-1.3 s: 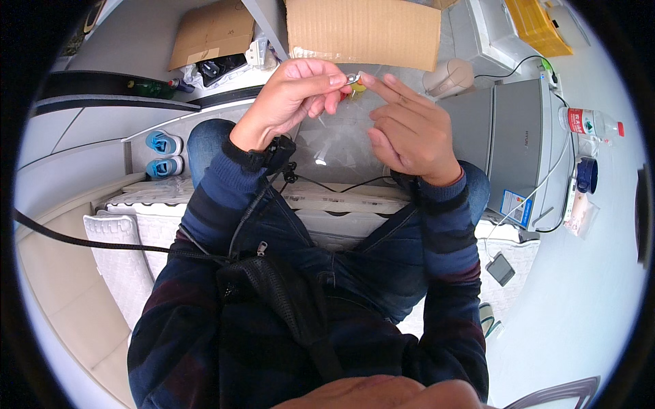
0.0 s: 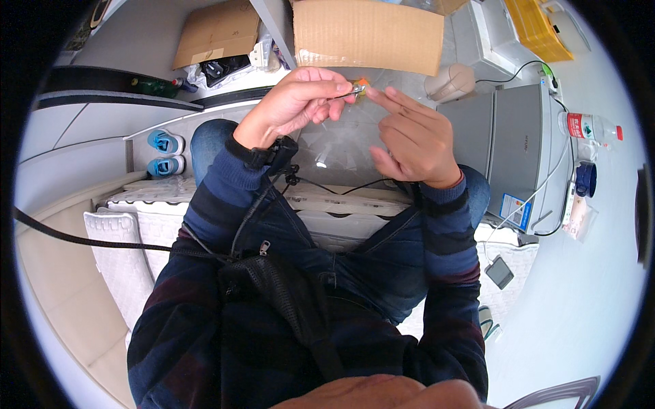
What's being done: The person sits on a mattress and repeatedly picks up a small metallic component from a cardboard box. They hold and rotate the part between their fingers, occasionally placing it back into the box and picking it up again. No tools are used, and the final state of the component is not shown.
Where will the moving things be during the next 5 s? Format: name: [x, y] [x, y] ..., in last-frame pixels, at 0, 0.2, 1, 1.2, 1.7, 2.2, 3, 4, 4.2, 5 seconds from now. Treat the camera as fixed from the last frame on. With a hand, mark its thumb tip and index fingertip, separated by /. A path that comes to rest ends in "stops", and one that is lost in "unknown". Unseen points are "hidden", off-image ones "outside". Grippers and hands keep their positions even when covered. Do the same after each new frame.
metal nail clipper: [351, 91] [352, 91] [338, 102] [338, 104] [340, 106] [336, 110] [320, 119] [328, 75] [321, 20] outside
left hand: [345, 83]/[352, 96] [347, 83]/[354, 97] [330, 92]/[334, 103] [329, 93]/[337, 102] [333, 95]/[345, 100] [333, 99]/[341, 106] [346, 91]/[353, 85] [350, 65]/[363, 76] [362, 16]/[358, 20] outside
right hand: [377, 137]/[393, 138] [371, 135]/[393, 138] [370, 159]/[388, 149] [367, 165]/[390, 156] [370, 162]/[391, 153] [365, 168]/[391, 159] [407, 130]/[385, 139] [413, 159]/[365, 146] [455, 130]/[408, 117] [511, 99]/[501, 113]

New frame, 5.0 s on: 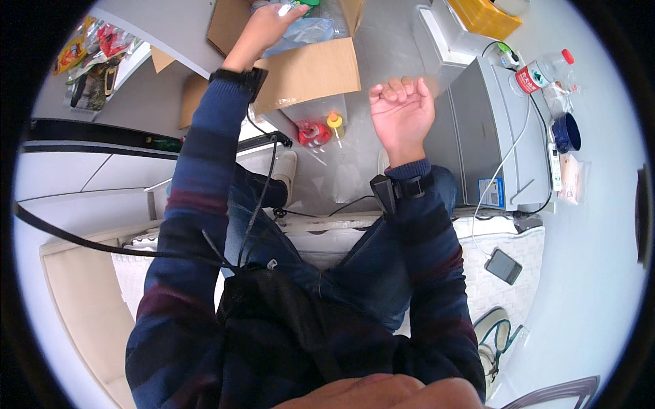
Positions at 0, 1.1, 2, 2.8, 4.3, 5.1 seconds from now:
metal nail clipper: [287, 9] [266, 132] [282, 244] [266, 304] [269, 293] [266, 289]
left hand: [301, 14]/[289, 25] [259, 111]/[274, 144] [273, 246]/[291, 254] [248, 301]/[274, 298] [251, 286]/[274, 293] [251, 285]/[274, 292]
right hand: [424, 80]/[413, 95] [307, 170]/[322, 156] [286, 251]/[283, 235] [316, 349]/[334, 323] [321, 339]/[330, 307] [317, 333]/[326, 306]

